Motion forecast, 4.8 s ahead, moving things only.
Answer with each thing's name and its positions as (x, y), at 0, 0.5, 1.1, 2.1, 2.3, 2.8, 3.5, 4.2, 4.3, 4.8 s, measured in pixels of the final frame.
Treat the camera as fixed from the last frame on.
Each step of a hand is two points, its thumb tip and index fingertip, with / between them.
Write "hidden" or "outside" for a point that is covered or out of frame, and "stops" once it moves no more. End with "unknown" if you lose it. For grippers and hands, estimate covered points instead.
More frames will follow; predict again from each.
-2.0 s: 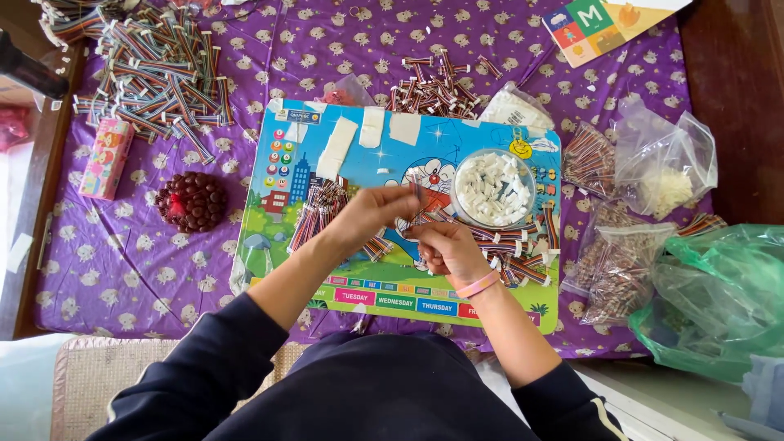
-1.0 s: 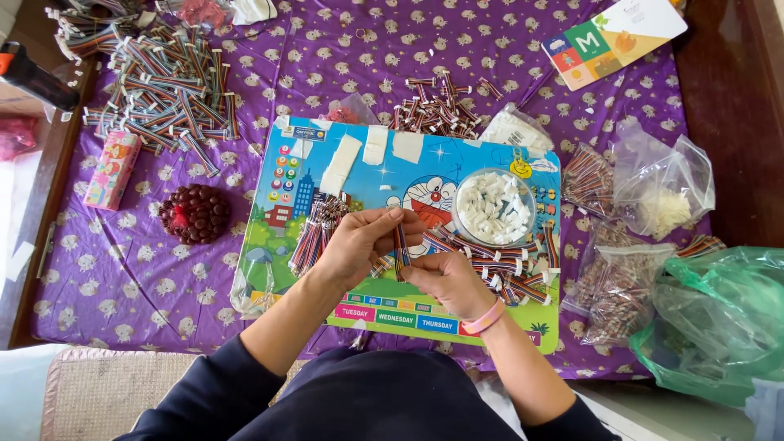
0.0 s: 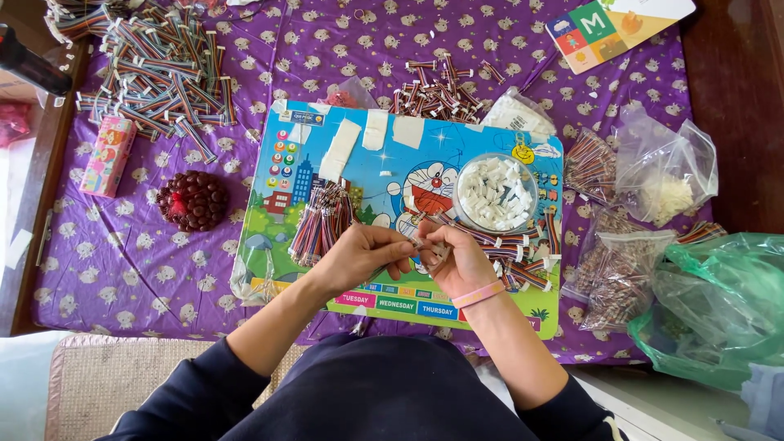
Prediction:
multicolored ribbon cable: (390, 258) (384, 261) (374, 260) (364, 265) (364, 266) (365, 268) (385, 261) stops
handful of small white connectors: (431, 254) (433, 268) (421, 265) (448, 272) hidden hidden hidden hidden hidden hidden
left hand: (412, 248)/(417, 255) (405, 252)/(412, 258) (404, 258)/(412, 266) (394, 261)/(399, 268) (395, 262)/(400, 268) (395, 267)/(400, 271) (392, 267)/(397, 276) (402, 249)/(401, 270) stops
right hand: (426, 237)/(420, 224) (414, 241)/(404, 235) (417, 254)/(404, 236) (420, 255)/(410, 244) (418, 259)/(408, 246) (414, 263)/(408, 250) (404, 264)/(404, 253) (412, 256)/(410, 247) stops

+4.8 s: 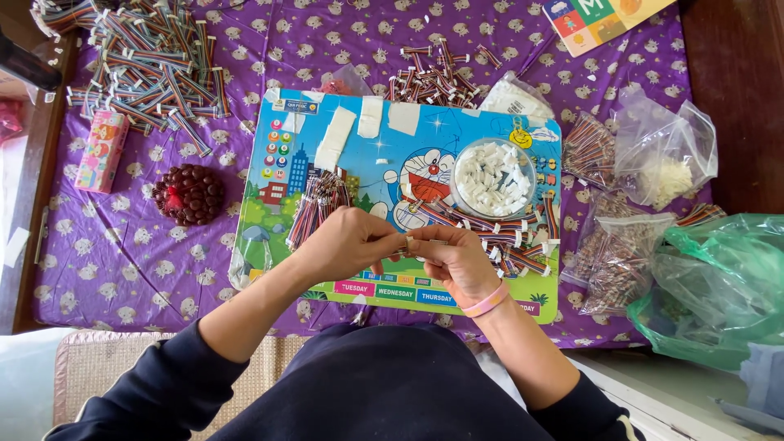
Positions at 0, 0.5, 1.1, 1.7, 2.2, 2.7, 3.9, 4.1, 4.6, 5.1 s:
multicolored ribbon cable: (387, 251) (385, 245) (387, 247) (387, 244) (396, 237) (406, 220) (454, 219) (448, 217) hidden hidden
left hand: (400, 239)/(402, 258) (397, 245)/(401, 262) (396, 247)/(398, 262) (392, 241)/(391, 256) (401, 238)/(394, 260) (402, 227)/(391, 229) (389, 244)/(391, 220) (385, 230)/(388, 230) (387, 226)/(387, 242) (387, 231)/(406, 231)
right hand: (409, 247)/(407, 238) (407, 247)/(408, 237) (405, 247)/(406, 237) (403, 246)/(404, 238) (406, 243)/(405, 235) (417, 226)/(415, 220) (482, 220)/(481, 225) (467, 217)/(461, 223) (398, 240)/(394, 240) (397, 244)/(392, 246)

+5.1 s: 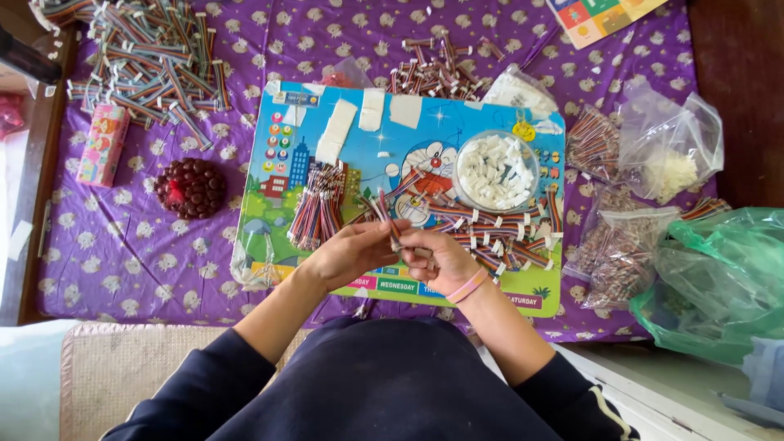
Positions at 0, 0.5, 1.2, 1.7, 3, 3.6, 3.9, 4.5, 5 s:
multicolored ribbon cable: (387, 219) (385, 208) (390, 220) (393, 259) (390, 241) (374, 259) (373, 264) (367, 265) (363, 260)
left hand: (390, 224)/(409, 224) (411, 225)/(411, 229) (377, 180)/(390, 183) (426, 238)/(419, 261) (404, 222)/(411, 227) (405, 244)/(412, 243) (406, 252)/(413, 252) (404, 258)/(410, 258) (399, 256)/(403, 258)
right hand: (400, 237)/(395, 239) (402, 238)/(402, 257) (400, 252)/(407, 271) (418, 209)/(406, 215) (436, 215)/(410, 208) (424, 245)/(409, 238) (419, 238)/(409, 229) (418, 250)/(408, 242) (421, 250)/(410, 238)

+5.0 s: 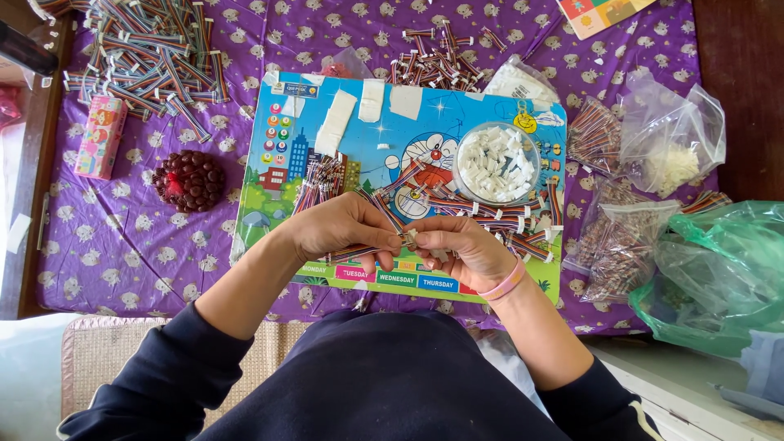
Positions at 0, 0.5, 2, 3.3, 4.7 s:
multicolored ribbon cable: (361, 251) (360, 252) (393, 233) hidden hidden
multicolored ribbon cable: hidden hidden hidden (365, 225) (389, 246)
left hand: (398, 247)/(402, 249) (397, 250)/(402, 251) (393, 222)/(390, 245) (370, 240)/(354, 241) (421, 221)/(429, 225)
right hand: (420, 241)/(409, 229) (417, 240)/(408, 232) (401, 232)/(401, 228) (377, 261)/(377, 261) (412, 205)/(406, 215)

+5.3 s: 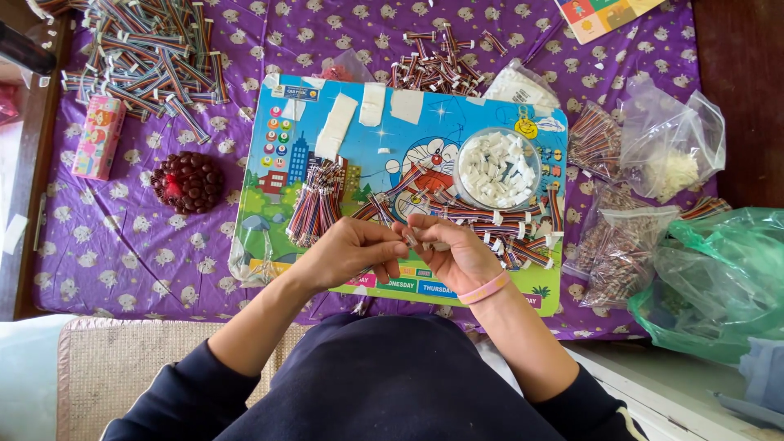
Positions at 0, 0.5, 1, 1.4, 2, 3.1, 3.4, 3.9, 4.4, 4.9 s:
multicolored ribbon cable: (382, 258) (371, 262) (360, 259) (358, 257) (362, 256) (386, 250) (388, 244) (390, 244) (394, 241) (411, 242)
left hand: (406, 249)/(409, 254) (400, 253)/(409, 257) (396, 257)/(400, 262) (394, 256)/(398, 261) (391, 255)/(397, 258) (395, 254)/(399, 268) (394, 249)/(398, 265) (393, 238)/(392, 259) (397, 237)/(397, 260) (420, 242)/(408, 254)
right hand: (419, 237)/(408, 219) (416, 246)/(406, 233) (423, 245)/(410, 236) (421, 242)/(410, 233) (418, 249)/(409, 238) (403, 248)/(405, 239) (404, 247)/(405, 238) (404, 247)/(406, 241) (409, 245)/(411, 240) (422, 246)/(422, 241)

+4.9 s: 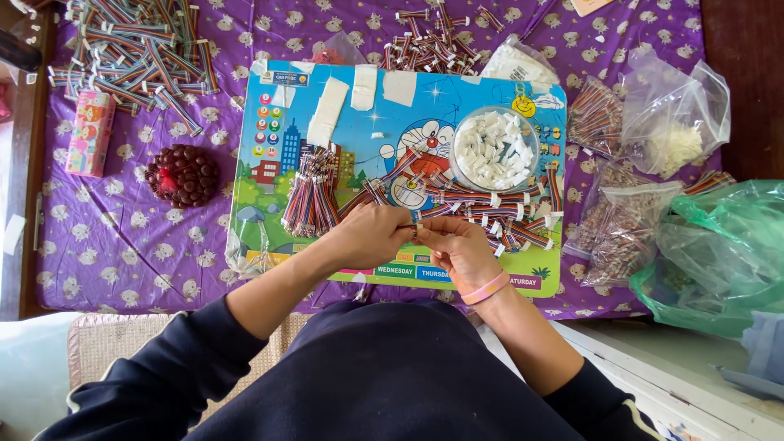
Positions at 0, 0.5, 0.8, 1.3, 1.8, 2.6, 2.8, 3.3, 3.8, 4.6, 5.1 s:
multicolored ribbon cable: (404, 228) (468, 199) (462, 196) hidden hidden hidden hidden hidden hidden hidden hidden
multicolored ribbon cable: hidden (385, 203) (379, 194) (384, 192) (385, 193) (383, 209) (396, 241) (375, 241) (373, 247) (370, 252) (357, 251)
handful of small white connectors: hidden hidden hidden hidden hidden hidden hidden hidden (428, 236) (433, 244) (435, 253)
left hand: (413, 228)/(401, 241) (395, 226)/(376, 209) (366, 217)/(367, 198) (396, 206)/(401, 202) (401, 219)/(410, 222) (386, 186)/(400, 191) (412, 226)/(415, 237) (404, 212)/(409, 220) (396, 235)/(403, 237) (399, 245)/(406, 249) (391, 252)/(394, 254)
right hand: (416, 232)/(416, 227) (502, 193)/(500, 200) (395, 220)/(390, 222) (399, 217)/(392, 229) (394, 231)/(386, 237) (403, 233)/(396, 240) (414, 199)/(410, 216) (405, 192)/(400, 201) (415, 209)/(407, 209) (419, 224)/(413, 217) (416, 238)/(407, 228)

